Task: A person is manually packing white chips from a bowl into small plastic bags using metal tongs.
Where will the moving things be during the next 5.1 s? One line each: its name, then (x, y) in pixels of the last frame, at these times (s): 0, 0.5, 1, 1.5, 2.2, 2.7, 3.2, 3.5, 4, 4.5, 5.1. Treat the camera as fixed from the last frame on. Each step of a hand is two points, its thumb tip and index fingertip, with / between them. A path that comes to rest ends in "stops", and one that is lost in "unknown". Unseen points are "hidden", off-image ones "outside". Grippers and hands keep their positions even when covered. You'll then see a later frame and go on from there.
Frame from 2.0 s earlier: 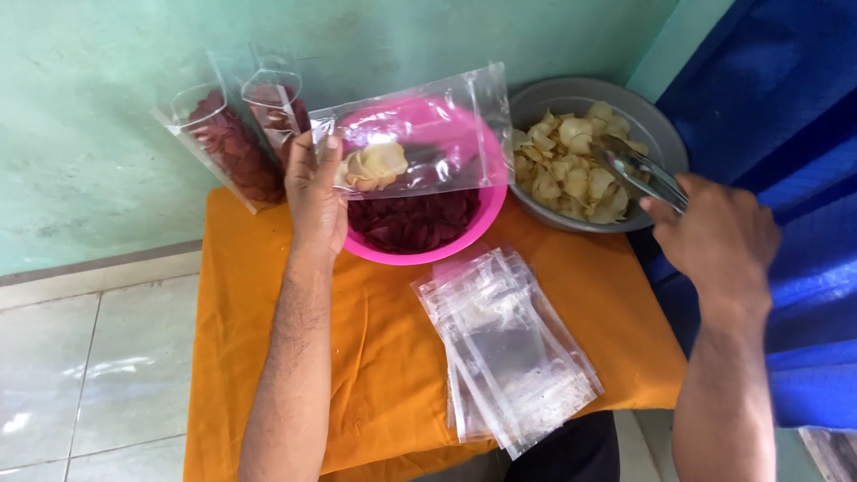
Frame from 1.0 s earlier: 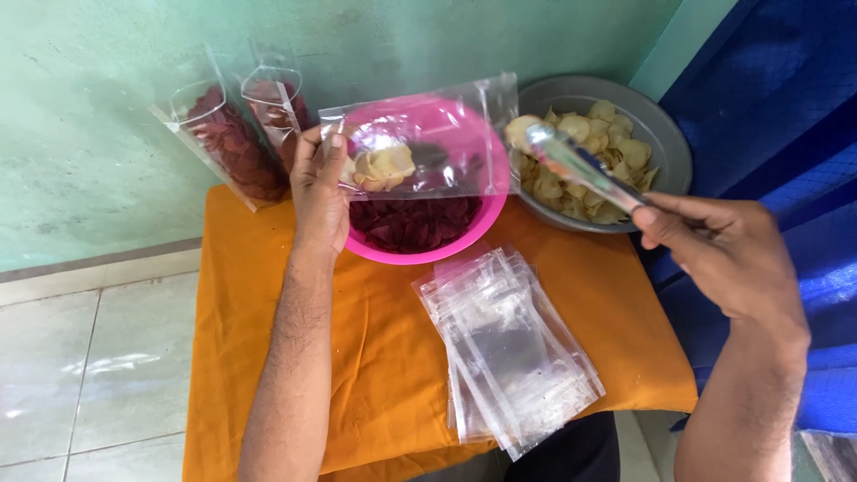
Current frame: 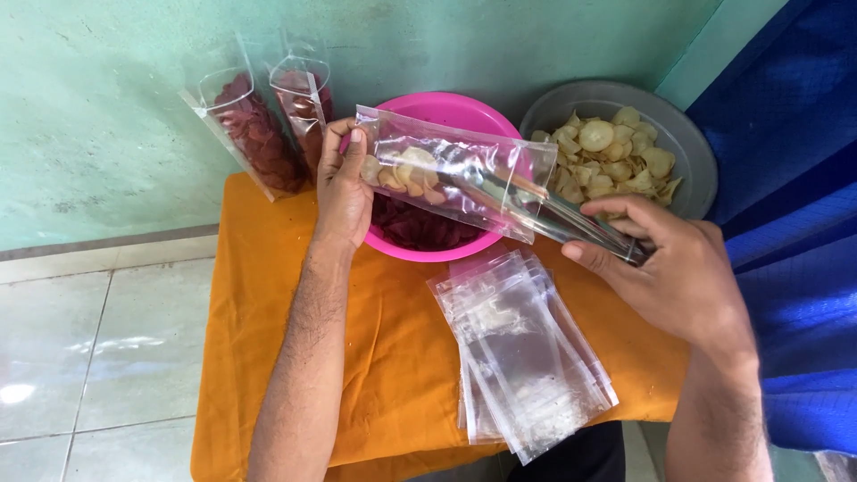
clear plastic bag with white chips: (453, 173) (464, 187) (470, 188) (431, 130) (434, 130) (438, 136) (471, 185) (474, 185) (467, 184) (471, 191) (479, 185)
metal tongs: (542, 213) (532, 222) (521, 218) (669, 187) (634, 176) (607, 182) (525, 205) (503, 202) (522, 203) (505, 205) (494, 196)
large round white chip: hidden hidden hidden hidden hidden (549, 133) (442, 168) (432, 169) (423, 171) (422, 175) (417, 169)
left hand: (358, 137)/(360, 132) (370, 142)/(373, 141) (406, 168)/(397, 121) (357, 130)/(361, 123) (358, 132)/(361, 125) (362, 129)/(373, 128) (379, 142)/(406, 131) (375, 143)/(409, 133) (381, 149)/(398, 131) (381, 152)/(402, 132) (402, 167)/(407, 129)
right hand: (575, 255)/(590, 207) (556, 254)/(563, 220) (538, 263)/(558, 213) (686, 224)/(711, 200) (648, 196)/(667, 185) (681, 228)/(671, 203) (561, 233)/(566, 209) (566, 229)/(564, 221) (592, 232)/(586, 214) (571, 241)/(585, 237) (561, 203)/(567, 227)

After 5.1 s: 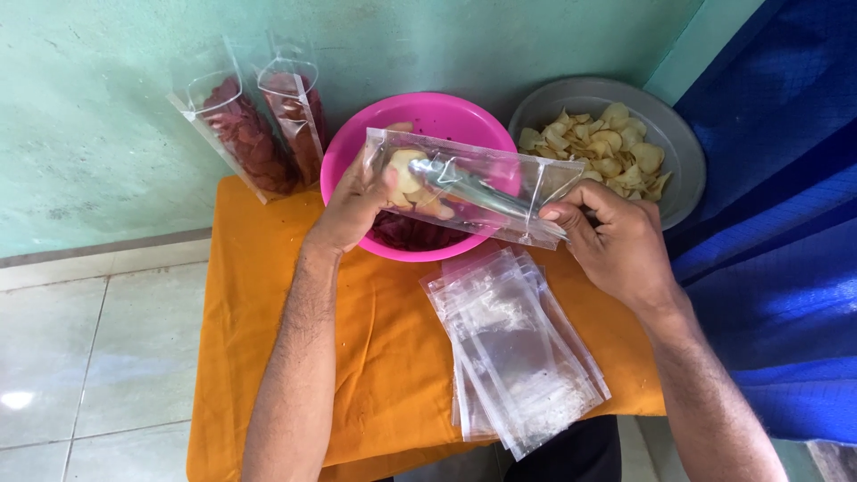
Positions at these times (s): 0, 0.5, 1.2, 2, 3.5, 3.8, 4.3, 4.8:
clear plastic bag with white chips: (469, 185) (437, 136) (458, 126) (331, 177) (282, 241) (274, 237) (286, 244) (283, 237)
metal tongs: (485, 195) (644, 155) (608, 197) stops
large round white chip: (407, 170) (381, 143) (404, 136) hidden hidden hidden hidden hidden
left hand: (392, 168)/(397, 131) (381, 157)/(369, 121) (363, 138)/(387, 117) (352, 284)/(333, 172) (309, 251)/(273, 199) (244, 296)/(262, 175) (301, 290)/(278, 186) (282, 293)/(274, 177)
right hand: (548, 201)/(556, 224) (719, 190)/(698, 193) (500, 251)/(527, 162) (325, 288)/(345, 186) (277, 324)/(298, 249) (296, 315)/(310, 254) (292, 328)/(304, 253) (298, 319)/(312, 253)

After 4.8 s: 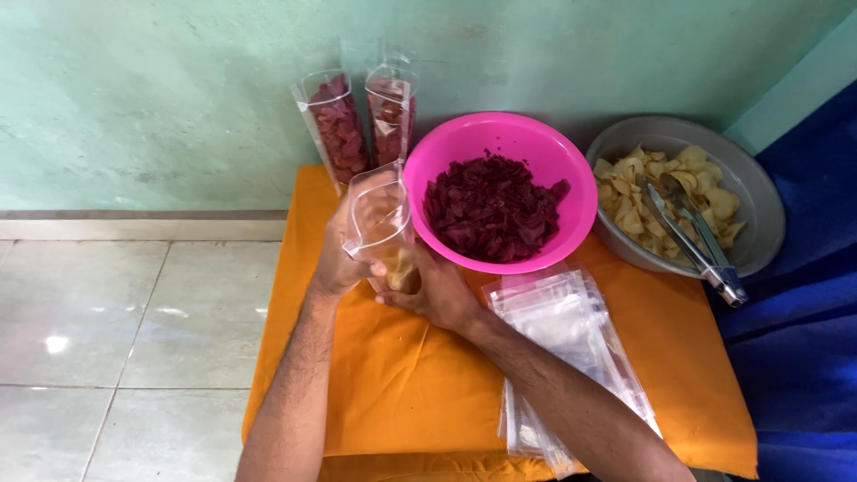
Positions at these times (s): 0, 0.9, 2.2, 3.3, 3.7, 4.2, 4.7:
clear plastic bag with white chips: (382, 226) (403, 207) (379, 227) (382, 229) (374, 233) (378, 238) (393, 241)
left hand: (390, 277)/(388, 170) (422, 277)/(404, 193) (351, 227)/(374, 192) (422, 295)/(365, 161) (408, 246)/(364, 178) (377, 291)/(350, 157) (363, 288)/(342, 151)
right hand: (375, 306)/(394, 246) (369, 288)/(397, 239) (372, 303)/(400, 260) (383, 307)/(402, 242) (372, 316)/(394, 232) (375, 309)/(393, 252) (379, 306)/(397, 254)

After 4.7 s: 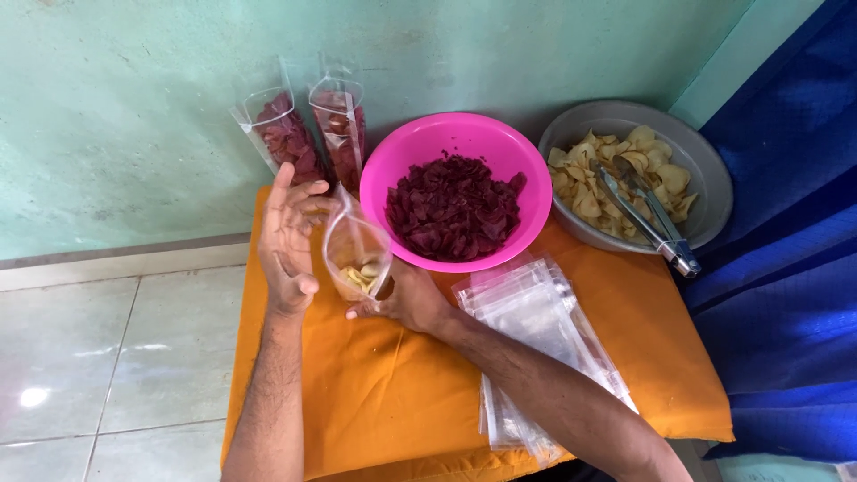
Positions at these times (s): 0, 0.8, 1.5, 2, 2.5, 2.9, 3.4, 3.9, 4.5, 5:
clear plastic bag with white chips: (356, 249) (329, 223) (318, 233) (325, 230) (353, 172) (376, 159) (462, 161) (460, 158) (443, 168) (444, 173)
metal tongs: (647, 214) (647, 214) (647, 214) (647, 214) (647, 214) (647, 214) (634, 187) (646, 172) (643, 173) (622, 166)
left hand: (318, 300)/(286, 165) (370, 253)/(353, 245) (335, 247)/(314, 215) (275, 264)/(319, 164) (348, 249)/(351, 216) (346, 234)/(319, 198) (386, 163)/(374, 154) (379, 153)/(376, 155) (365, 152)/(363, 158) (366, 156)/(363, 160)
right hand: (348, 315)/(362, 261) (339, 312)/(347, 257) (346, 309)/(350, 268) (341, 323)/(342, 267) (367, 243)/(378, 207) (437, 251)/(432, 217) (645, 222)/(664, 203) (669, 202)/(678, 181) (659, 206)/(679, 180) (647, 194)/(653, 165)

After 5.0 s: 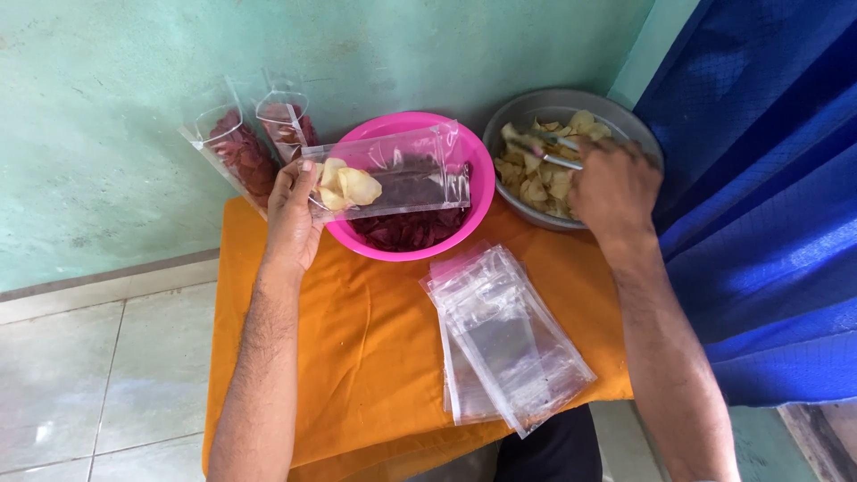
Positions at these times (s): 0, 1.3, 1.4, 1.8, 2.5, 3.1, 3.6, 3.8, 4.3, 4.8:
clear plastic bag with white chips: (386, 171) (386, 169) (384, 169) (382, 167) (400, 181) (396, 189) (388, 187) (365, 167) stops
metal tongs: (552, 150) (559, 144) (564, 144) (538, 149) (457, 179) (472, 201) (453, 195) (516, 163) (585, 176) (564, 165)
white chip: hidden hidden hidden (482, 130) (385, 164) hidden hidden hidden hidden hidden
left hand: (307, 162)/(306, 166) (302, 164)/(304, 169) (300, 164)/(302, 170) (302, 167)/(308, 163) (318, 167)/(325, 171) (314, 168)/(324, 167) (328, 177)/(319, 165) (306, 170)/(294, 162) (305, 179)/(298, 165) (309, 181)/(303, 165)
right hand: (577, 174)/(580, 146) (580, 164)/(587, 143) (586, 168)/(591, 149) (573, 186)/(572, 163) (490, 205)/(483, 175) (517, 221)/(500, 183) (483, 217)/(468, 177) (542, 202)/(544, 158) (607, 205)/(621, 179) (585, 192)/(592, 172)

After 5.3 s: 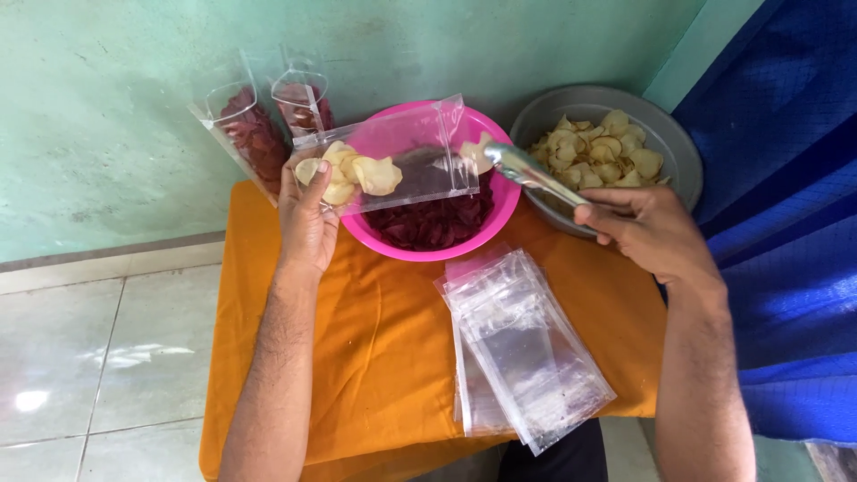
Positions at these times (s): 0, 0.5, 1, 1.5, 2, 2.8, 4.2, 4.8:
clear plastic bag with white chips: (387, 157) (424, 190) (423, 182) (408, 181) (398, 154) stops
metal tongs: (546, 185) (490, 190) (516, 202) (496, 195) (664, 166) (637, 159) (611, 176) (610, 182)
white chip: (475, 154) (410, 172) (412, 174) hidden hidden hidden hidden hidden
left hand: (325, 162)/(310, 155) (315, 158)/(347, 139) (329, 163)/(340, 152) (343, 169)/(335, 147) (315, 171)/(324, 153) (316, 171)/(326, 154) (324, 168)/(326, 153) (323, 170)/(325, 154)
right hand: (586, 215)/(587, 195) (522, 217)/(520, 194) (547, 230)/(543, 196) (521, 229)/(519, 189) (683, 199)/(699, 195) (657, 192)/(673, 166) (628, 209)/(640, 187) (630, 214)/(643, 186)

